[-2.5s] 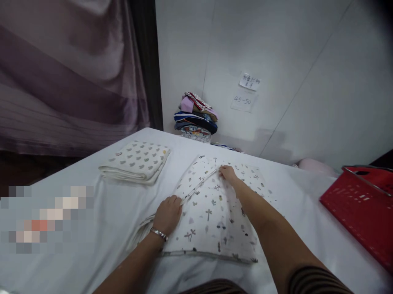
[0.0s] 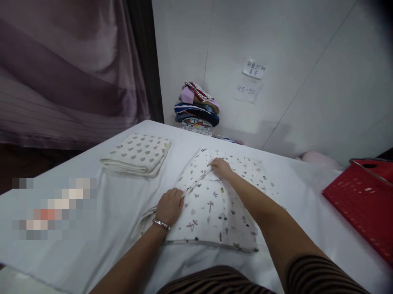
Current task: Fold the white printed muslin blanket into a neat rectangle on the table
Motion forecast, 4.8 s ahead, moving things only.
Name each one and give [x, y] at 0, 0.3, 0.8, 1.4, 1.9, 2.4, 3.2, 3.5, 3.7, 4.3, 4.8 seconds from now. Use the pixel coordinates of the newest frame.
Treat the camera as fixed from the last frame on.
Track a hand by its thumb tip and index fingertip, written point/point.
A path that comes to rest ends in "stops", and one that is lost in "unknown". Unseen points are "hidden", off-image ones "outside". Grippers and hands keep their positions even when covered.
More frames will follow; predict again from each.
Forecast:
right hand: [214, 165]/[210, 164] [212, 167]/[210, 169] [214, 167]/[211, 168] [212, 170]/[208, 170] [203, 176]/[200, 177] [218, 162]/[216, 163] [220, 162]/[218, 163] [219, 166]/[217, 163] [218, 165]/[216, 163] [221, 163]/[219, 164] [222, 167]/[220, 165]

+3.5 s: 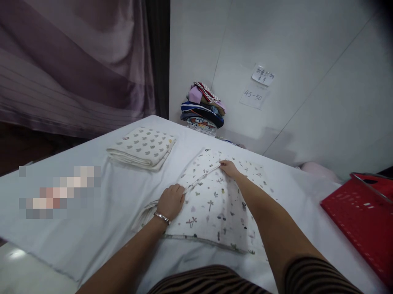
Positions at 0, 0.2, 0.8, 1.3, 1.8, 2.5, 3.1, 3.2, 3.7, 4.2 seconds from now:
left hand: [183, 195]/[184, 193] [182, 195]/[184, 194] [183, 195]/[184, 194] [182, 195]/[184, 194] [183, 195]/[184, 194] [183, 195]/[184, 194] [183, 195]/[185, 194] [183, 195]/[185, 194] [182, 195]/[184, 194] [176, 189]/[178, 188]
right hand: [221, 167]/[219, 163] [220, 166]/[218, 164] [223, 164]/[222, 165] [224, 168]/[222, 166] [219, 168]/[217, 169] [217, 169]/[216, 171] [220, 169]/[216, 168] [220, 166]/[218, 164] [219, 167]/[222, 168] [215, 152]/[216, 150]

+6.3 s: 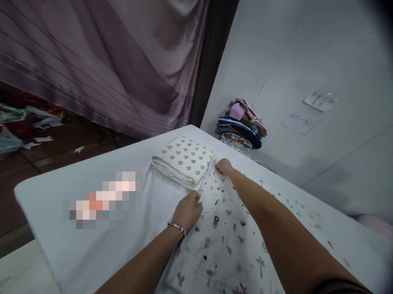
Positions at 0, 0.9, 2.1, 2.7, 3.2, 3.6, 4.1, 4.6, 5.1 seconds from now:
white muslin blanket with palm tree print: [251, 219] [251, 217] [252, 218] [251, 217] [251, 218] [250, 217] [253, 222] [276, 257] [270, 243]
right hand: [215, 166]/[217, 169] [214, 164]/[215, 166] [215, 175]/[214, 172] [215, 169]/[216, 164] [214, 169]/[214, 163] [214, 166]/[214, 162] [213, 174]/[213, 168] outside [226, 215]/[218, 211]

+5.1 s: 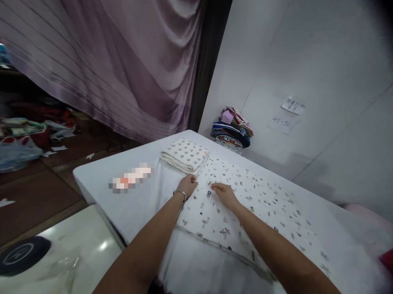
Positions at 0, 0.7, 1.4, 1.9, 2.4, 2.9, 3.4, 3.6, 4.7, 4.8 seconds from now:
white muslin blanket with palm tree print: [247, 206] [238, 195] [237, 194] [238, 194] [237, 193] [237, 193] [237, 193] [237, 194] [234, 196] [235, 196]
right hand: [215, 188]/[210, 187] [207, 170]/[203, 171] [206, 169]/[204, 171] [206, 170]/[202, 171] [205, 173]/[202, 174] [205, 171]/[204, 174] [204, 171]/[200, 172] [205, 169]/[204, 169] [211, 164]/[207, 163] [209, 164]/[206, 164]

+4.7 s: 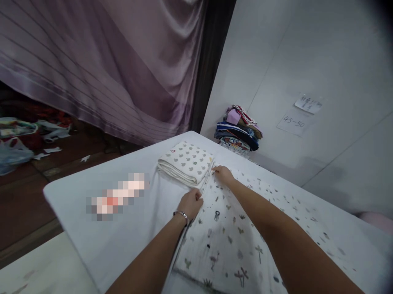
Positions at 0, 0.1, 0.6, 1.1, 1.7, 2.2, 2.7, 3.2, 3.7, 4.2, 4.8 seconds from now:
white muslin blanket with palm tree print: [249, 216] [249, 217] [249, 217] [249, 216] [249, 217] [249, 215] [249, 215] [249, 214] [249, 215] [250, 216] [255, 224]
right hand: [218, 172]/[212, 171] [216, 173]/[211, 172] [216, 174]/[213, 174] [216, 174]/[213, 175] [216, 172]/[212, 171] [218, 168]/[214, 166] [217, 169]/[214, 169] [216, 167]/[213, 167] [214, 170]/[212, 171] [212, 169]/[212, 166] [207, 189]/[209, 180]

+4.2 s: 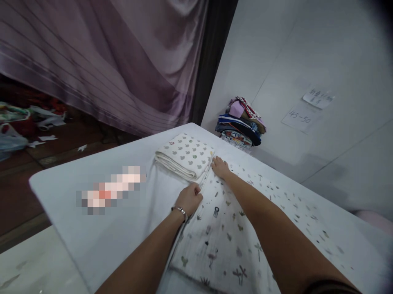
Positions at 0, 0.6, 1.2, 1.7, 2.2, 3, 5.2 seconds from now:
white muslin blanket with palm tree print: [249, 212] [255, 221] [267, 232] [273, 236] [275, 243] [275, 242] [261, 223]
left hand: [198, 195]/[199, 194] [198, 195]/[199, 193] [199, 194]/[199, 190] [202, 192]/[198, 195] [195, 209]/[186, 218] [197, 207]/[186, 215] unknown
right hand: [212, 163]/[212, 159] [206, 183]/[208, 175] [201, 235]/[202, 214] outside outside outside outside

